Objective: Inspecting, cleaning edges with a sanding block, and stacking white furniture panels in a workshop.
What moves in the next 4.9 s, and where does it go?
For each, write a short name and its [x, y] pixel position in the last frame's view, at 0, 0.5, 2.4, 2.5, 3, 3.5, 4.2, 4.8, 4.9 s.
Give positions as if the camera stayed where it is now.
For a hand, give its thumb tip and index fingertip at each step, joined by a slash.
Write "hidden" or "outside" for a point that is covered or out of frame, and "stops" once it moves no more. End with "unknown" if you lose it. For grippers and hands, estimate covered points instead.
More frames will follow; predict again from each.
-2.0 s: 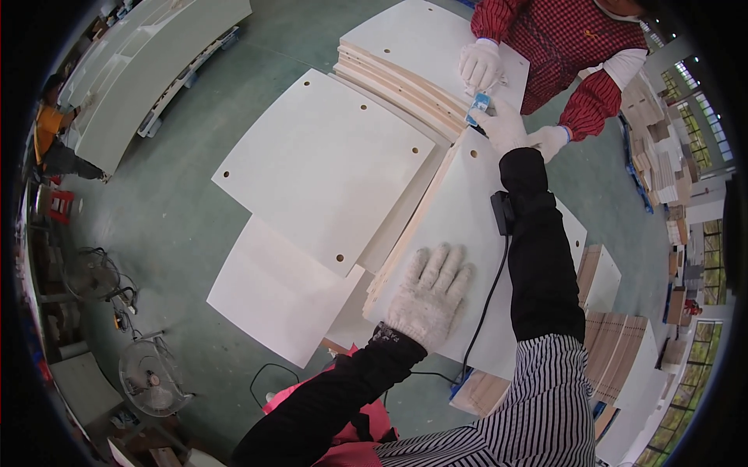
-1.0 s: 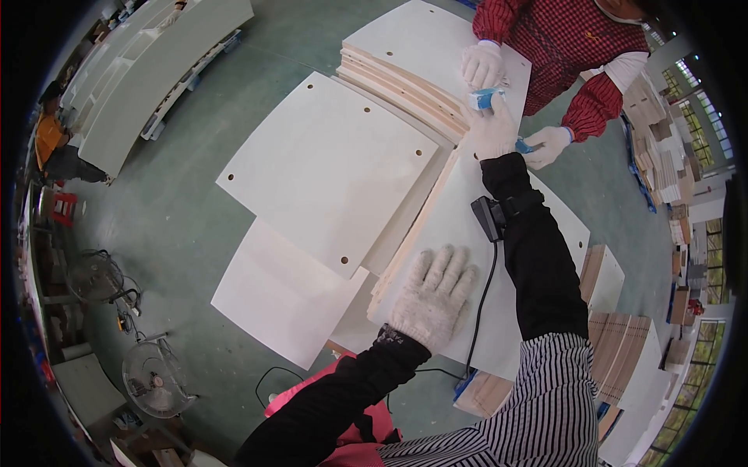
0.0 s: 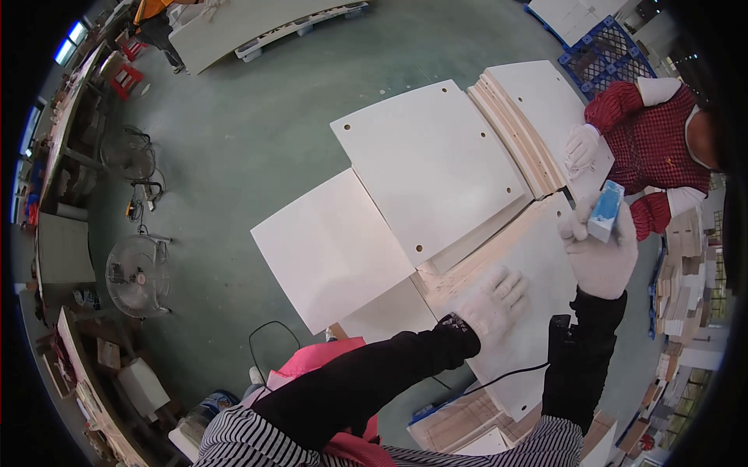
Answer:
blue and white sanding block: [605, 210] [235, 397] outside outside outside hidden hidden hidden hidden
left hand: [509, 320]/[523, 296] [304, 374]/[299, 349] outside outside outside/[168, 463] outside/[246, 466] [244, 414]/[239, 411] [255, 369]/[258, 362] [255, 339]/[258, 324]
right hand: [623, 205]/[606, 197] [327, 349]/[334, 325] outside outside outside outside [328, 455]/[333, 453] [359, 325]/[384, 319] [365, 298]/[390, 287]

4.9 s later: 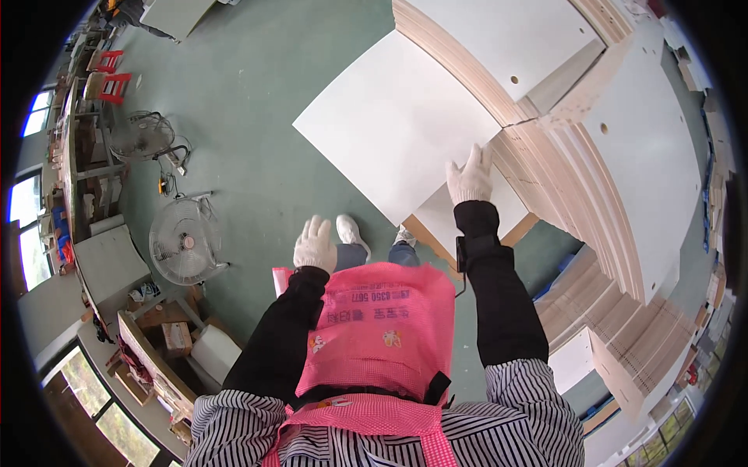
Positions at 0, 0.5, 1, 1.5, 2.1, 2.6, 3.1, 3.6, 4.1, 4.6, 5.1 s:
plain white square panel: [395, 123] [392, 121] [394, 107] [387, 116] [405, 138] [400, 144] [397, 153] [385, 164] stops
left hand: [329, 244]/[328, 224] [339, 113]/[324, 92] [342, 117]/[326, 95] [343, 115]/[327, 91] [335, 123]/[324, 104] [331, 122]/[321, 104] [325, 147]/[312, 131] [331, 160]/[315, 145] [332, 154]/[317, 140] stops
right hand: [451, 164]/[477, 147] [410, 159]/[422, 135] [428, 160]/[438, 141] [433, 156]/[434, 134] [416, 163]/[423, 154] [410, 191]/[427, 196] [427, 194]/[438, 210] [426, 200]/[432, 212] [419, 202]/[444, 209] [420, 206]/[439, 207] [424, 206]/[435, 211]

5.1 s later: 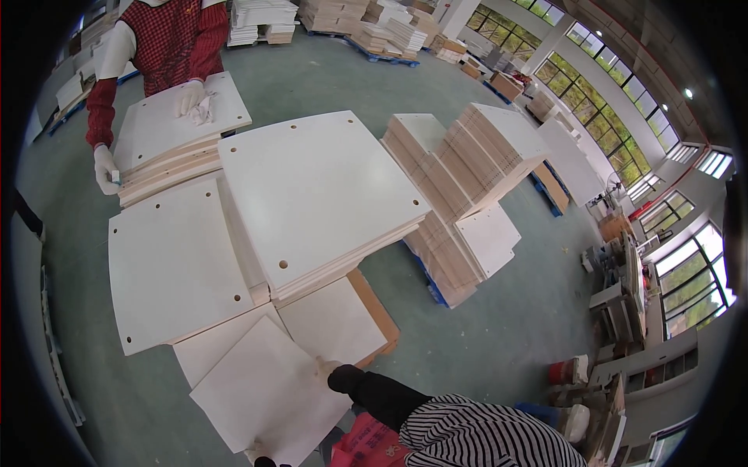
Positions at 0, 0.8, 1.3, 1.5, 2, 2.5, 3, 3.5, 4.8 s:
plain white square panel: [271, 395] [268, 395] [268, 394] [268, 396] [268, 395] [269, 395] [268, 396] [279, 396] outside
left hand: [254, 431]/[240, 437] [253, 431]/[239, 437] [254, 433]/[240, 438] [255, 433]/[241, 439] [257, 434]/[243, 440] [258, 434]/[244, 439] [258, 434]/[245, 439] [268, 439]/[259, 449] outside
right hand: [312, 373]/[319, 365] [313, 368]/[319, 365] [312, 365]/[319, 363] [312, 359]/[319, 372] [313, 366]/[319, 362] [315, 371]/[320, 360] [311, 369]/[318, 365] [320, 363]/[328, 355] [323, 414]/[305, 401]

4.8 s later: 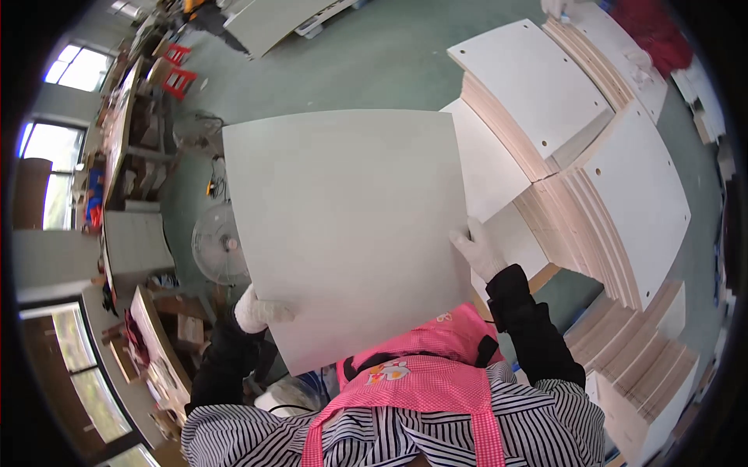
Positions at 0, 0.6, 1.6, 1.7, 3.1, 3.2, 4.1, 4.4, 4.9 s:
plain white square panel: [351, 228] [299, 397] outside outside outside outside outside hidden hidden
left hand: [289, 298]/[300, 275] [351, 456]/[340, 436] outside outside outside outside outside outside [291, 426]/[292, 416]
right hand: [456, 232]/[462, 216] [339, 380]/[310, 356] outside outside [271, 457]/[271, 452] [272, 455]/[272, 450] [293, 437]/[295, 430] [319, 434]/[326, 431] [406, 434]/[412, 432]

